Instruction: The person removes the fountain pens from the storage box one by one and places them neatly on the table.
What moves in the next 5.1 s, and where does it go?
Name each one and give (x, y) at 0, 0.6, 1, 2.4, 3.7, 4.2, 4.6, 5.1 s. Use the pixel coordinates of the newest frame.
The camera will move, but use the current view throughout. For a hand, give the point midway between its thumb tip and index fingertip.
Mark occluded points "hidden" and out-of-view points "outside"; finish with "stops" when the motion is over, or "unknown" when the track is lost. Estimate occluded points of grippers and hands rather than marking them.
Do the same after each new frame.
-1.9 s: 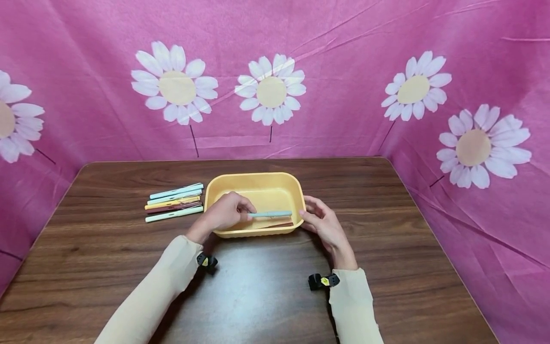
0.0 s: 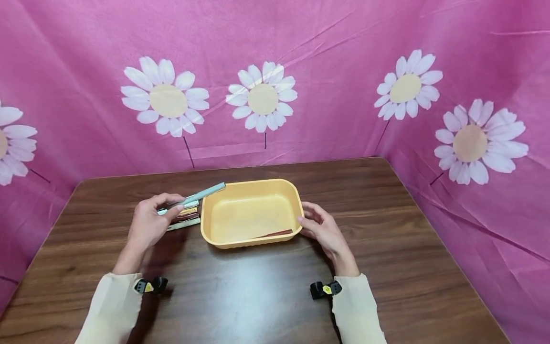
grey-blue fountain pen: (198, 196) (187, 196) (176, 193) (164, 192) (166, 191) (167, 193) (169, 195) (171, 195)
left hand: (185, 204) (175, 204) (165, 201) (153, 197) (158, 195) (159, 196) (161, 199) (163, 199)

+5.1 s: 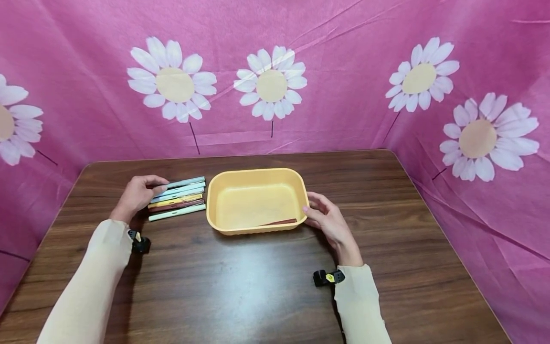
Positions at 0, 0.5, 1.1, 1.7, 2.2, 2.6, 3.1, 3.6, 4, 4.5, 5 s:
left hand: (169, 185) (169, 186) (166, 184) (171, 178) (192, 181) (221, 190) (249, 201) (262, 208) (264, 221) (266, 225) (264, 227)

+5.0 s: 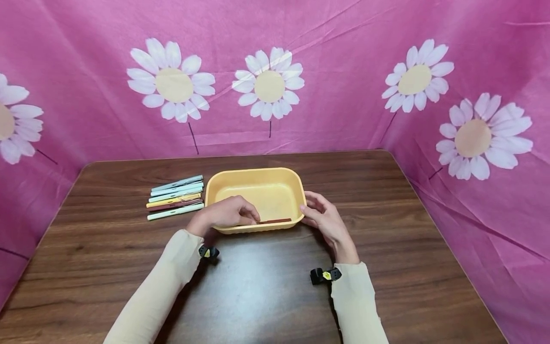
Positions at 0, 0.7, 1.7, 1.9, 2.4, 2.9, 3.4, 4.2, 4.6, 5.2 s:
dark red fountain pen: (267, 222) (265, 212) (231, 190) (229, 190) (207, 195) (194, 204) (189, 205) (175, 217) stops
left hand: (261, 226) (260, 214) (224, 194) (219, 194) (197, 199) (185, 210) (179, 212) (165, 222) (171, 223) (172, 222)

